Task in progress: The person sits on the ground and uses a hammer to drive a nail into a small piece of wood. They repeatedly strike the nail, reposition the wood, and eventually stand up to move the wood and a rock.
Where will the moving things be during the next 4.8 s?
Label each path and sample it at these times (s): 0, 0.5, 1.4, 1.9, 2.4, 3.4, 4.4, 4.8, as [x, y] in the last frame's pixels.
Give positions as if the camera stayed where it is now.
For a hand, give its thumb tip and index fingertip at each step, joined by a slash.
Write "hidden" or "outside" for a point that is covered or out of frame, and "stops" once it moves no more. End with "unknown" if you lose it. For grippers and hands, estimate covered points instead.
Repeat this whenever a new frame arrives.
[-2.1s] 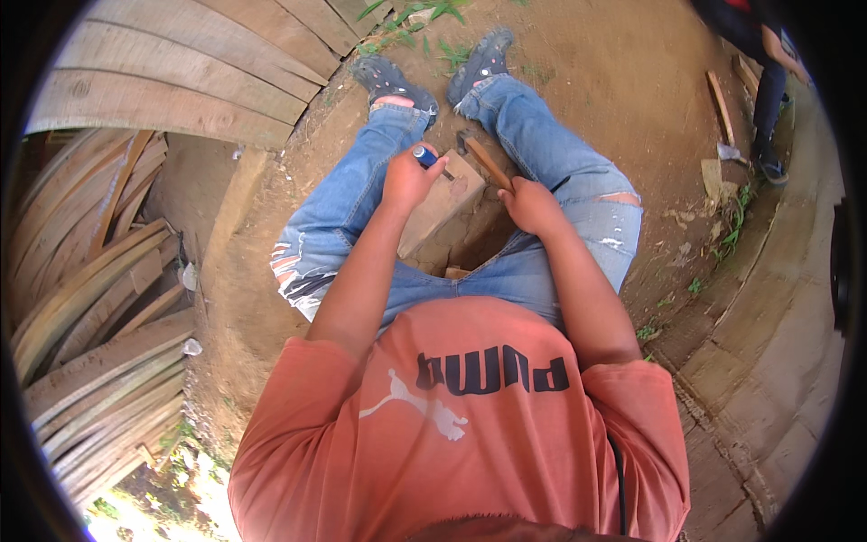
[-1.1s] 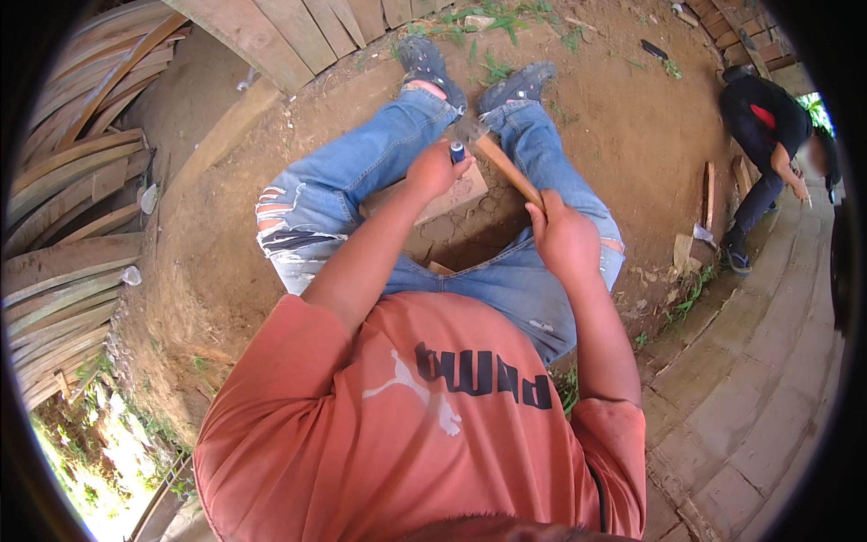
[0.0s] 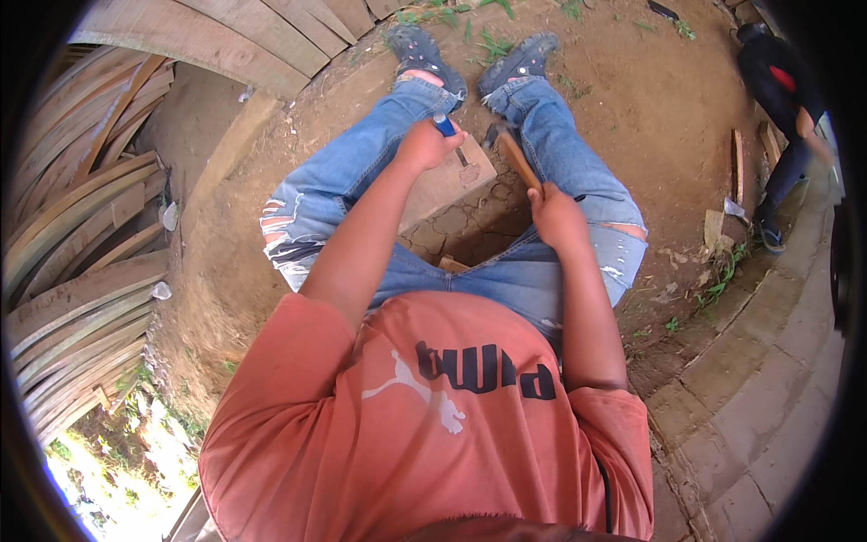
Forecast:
claw hammer with wooden handle: [516, 159] [511, 181] [507, 175] [498, 163] [489, 151] [505, 171] [528, 164] [514, 179]
blue-handled chisel: [448, 134] [433, 126] [428, 178] [420, 126] [418, 125] [455, 144] [449, 139] [429, 131]
left hand: [465, 137]/[455, 136] [443, 113]/[433, 124] [437, 180]/[439, 171] [423, 131]/[417, 118] [424, 129]/[424, 116] [463, 153]/[460, 147] [466, 137]/[454, 142] [439, 115]/[430, 126]
right hand: [534, 190]/[543, 197] [530, 206]/[538, 214] [516, 213]/[513, 208] [474, 168]/[474, 158] [488, 180]/[486, 174] [522, 192]/[529, 202] [547, 197]/[559, 203] [536, 205]/[548, 211]

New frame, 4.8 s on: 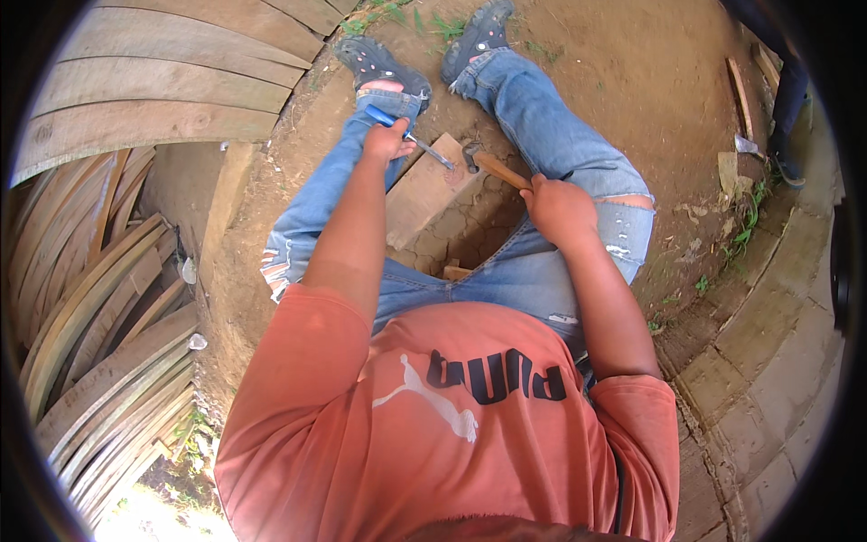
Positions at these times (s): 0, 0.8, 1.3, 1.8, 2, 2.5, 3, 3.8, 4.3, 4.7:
blue-handled chisel: [406, 135] [427, 165] [426, 175] [431, 200] [432, 193] [431, 189] [434, 190] [432, 181] [432, 187] [425, 180]
left hand: [411, 118]/[406, 130] [447, 166]/[441, 161] [446, 176]/[441, 169] [447, 194]/[445, 187] [449, 190]/[447, 182] [447, 188]/[447, 180] [448, 190]/[448, 183] [449, 183]/[447, 177] [449, 182]/[448, 177] [442, 177]/[440, 173]

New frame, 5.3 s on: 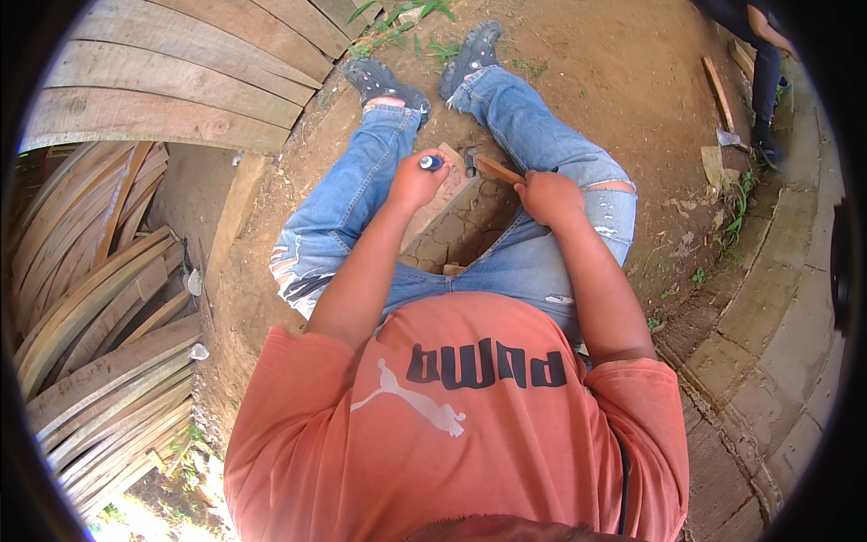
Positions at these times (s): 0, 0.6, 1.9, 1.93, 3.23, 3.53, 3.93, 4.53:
claw hammer with wooden handle: [497, 169] [496, 169] [497, 170] [497, 170] [521, 146] [528, 142] [539, 130] [525, 141]
blue-handled chisel: [432, 164] [434, 159] [434, 157] [434, 158] [462, 148] [459, 148] [453, 123] [460, 143]
left hand: [450, 166]/[446, 163] [450, 162]/[447, 161] [451, 162]/[447, 160] [452, 162]/[447, 160] [469, 155]/[461, 152] [470, 158]/[458, 156] [465, 129]/[454, 130] [467, 153]/[454, 145]
right hand: [521, 187]/[533, 189] [521, 187]/[533, 188] [521, 186]/[534, 189] [521, 186]/[534, 189] [550, 191]/[561, 187] [549, 180]/[565, 182] [554, 170]/[559, 181] [544, 175]/[552, 179]

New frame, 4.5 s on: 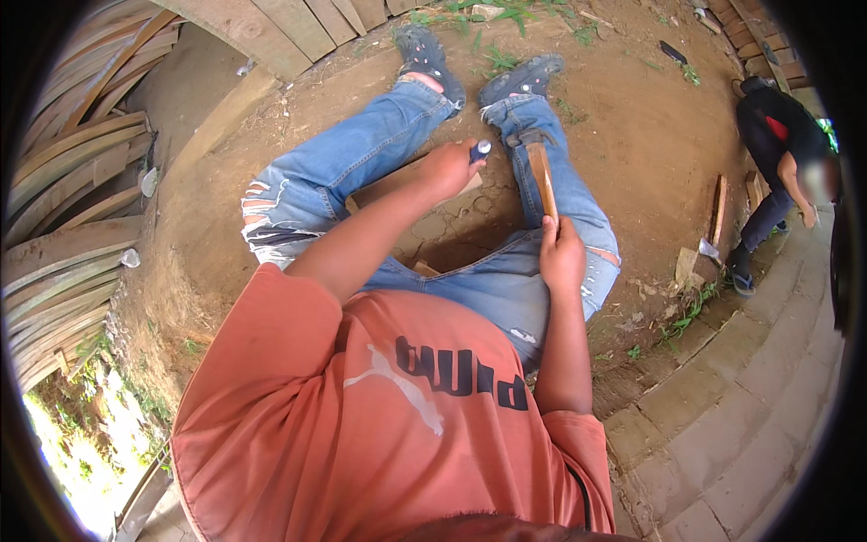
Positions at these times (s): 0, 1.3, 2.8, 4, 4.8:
claw hammer with wooden handle: [542, 179] [533, 179] [633, 337] [557, 359] [558, 356]
blue-handled chisel: [478, 152] [450, 167] [430, 166] [428, 180] [429, 182]
left hand: [481, 164]/[471, 150] [453, 177]/[448, 170] [429, 200]/[419, 162] [428, 217]/[417, 177] [427, 216]/[418, 178]
right hand: [547, 217]/[550, 222] [540, 214]/[546, 225] [605, 354]/[604, 364] [543, 373]/[544, 377] [544, 369]/[544, 375]

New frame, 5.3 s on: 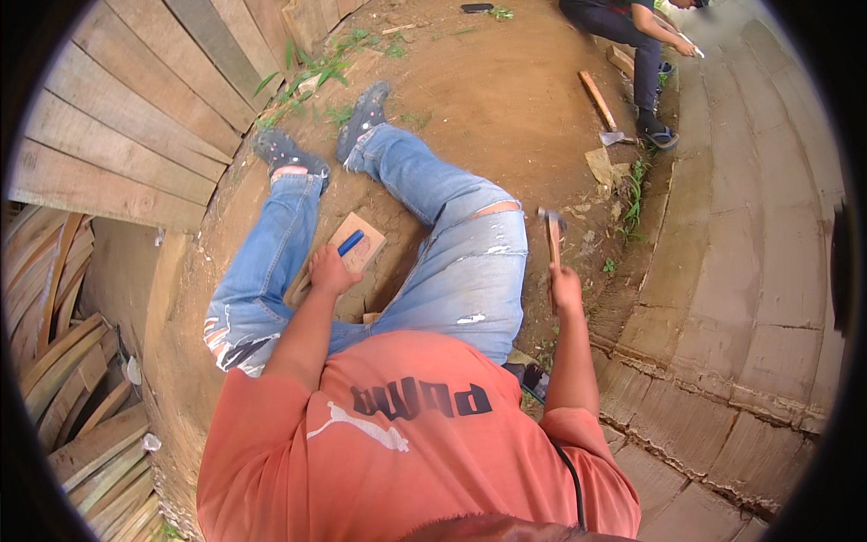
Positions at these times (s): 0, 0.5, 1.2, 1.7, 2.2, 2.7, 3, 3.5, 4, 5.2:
claw hammer with wooden handle: [554, 241] [520, 147] stops
blue-handled chisel: [343, 249] [341, 238] [617, 229] [312, 207] [273, 225] [266, 233] [260, 253] [309, 273] [270, 225] [293, 156]
wood block with carved hollow: [341, 256] [356, 242] [650, 243] [587, 315] stops
black smartphone: [538, 383] [538, 383] [538, 383] [538, 383] [538, 383] [538, 383] [539, 379] [550, 309] [308, 300] [313, 234]
left hand: [359, 278]/[334, 251] [363, 270]/[336, 235] [589, 256]/[611, 201] [335, 235]/[318, 189] [304, 242]/[283, 208] [300, 247]/[276, 211] [297, 265]/[273, 231] [345, 305]/[314, 259] [317, 257]/[333, 239] [272, 173]/[337, 182]
right hand: [552, 263]/[550, 276] [546, 245]/[556, 234] [694, 262]/[707, 249] [596, 319]/[624, 290] [585, 344]/[598, 302] [529, 372]/[531, 351] [534, 391]/[539, 365] [542, 329]/[569, 291] [521, 292]/[523, 260] [504, 365]/[503, 378]

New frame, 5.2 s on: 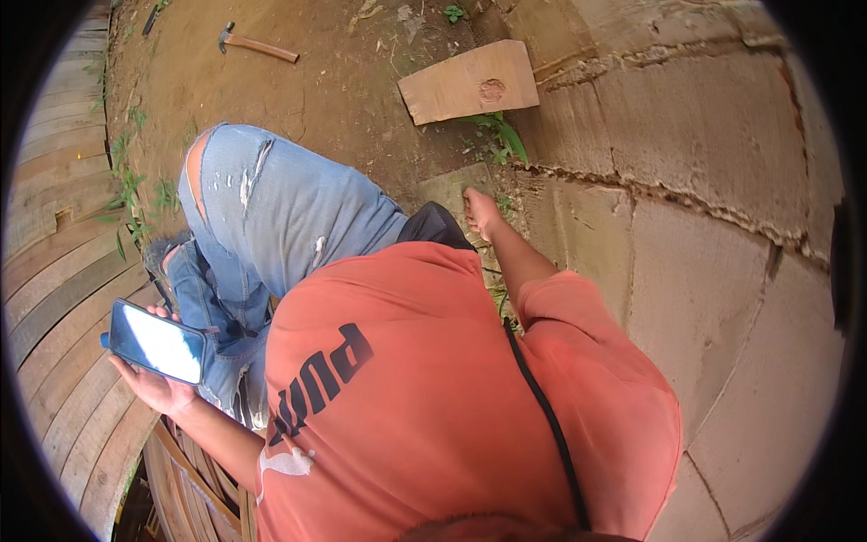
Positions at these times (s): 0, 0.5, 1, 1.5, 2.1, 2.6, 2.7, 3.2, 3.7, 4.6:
blue-handled chisel: [107, 340] [38, 235] [163, 51] [183, 23] [161, 298] [184, 364] [187, 364] [174, 318] [159, 369] outside
black smartphone: [157, 341] [83, 251] [184, 10] [233, 18] [233, 18] [233, 18] [233, 18] [233, 18] [233, 18] hidden
small wooden plank stool: hidden hidden hidden [355, 255] [355, 255] [341, 278] [328, 284] [243, 268] [236, 252] [236, 252]
left hand: [115, 355]/[132, 308] [47, 241]/[75, 216] outside/[198, 2] outside/[201, 5] [146, 305]/[144, 288] [186, 380]/[176, 366] [187, 380]/[177, 367] [168, 329]/[160, 306] [157, 391]/[148, 354] [95, 47]/outside
right hand: [464, 189]/[474, 203] [466, 171]/[467, 189] [477, 186]/[474, 202] [468, 196]/[466, 210] [481, 180]/[475, 198] [399, 277]/[420, 291] [384, 284]/[401, 297] [267, 288]/[289, 298] [331, 413]/[341, 408] [145, 394]/[145, 387]

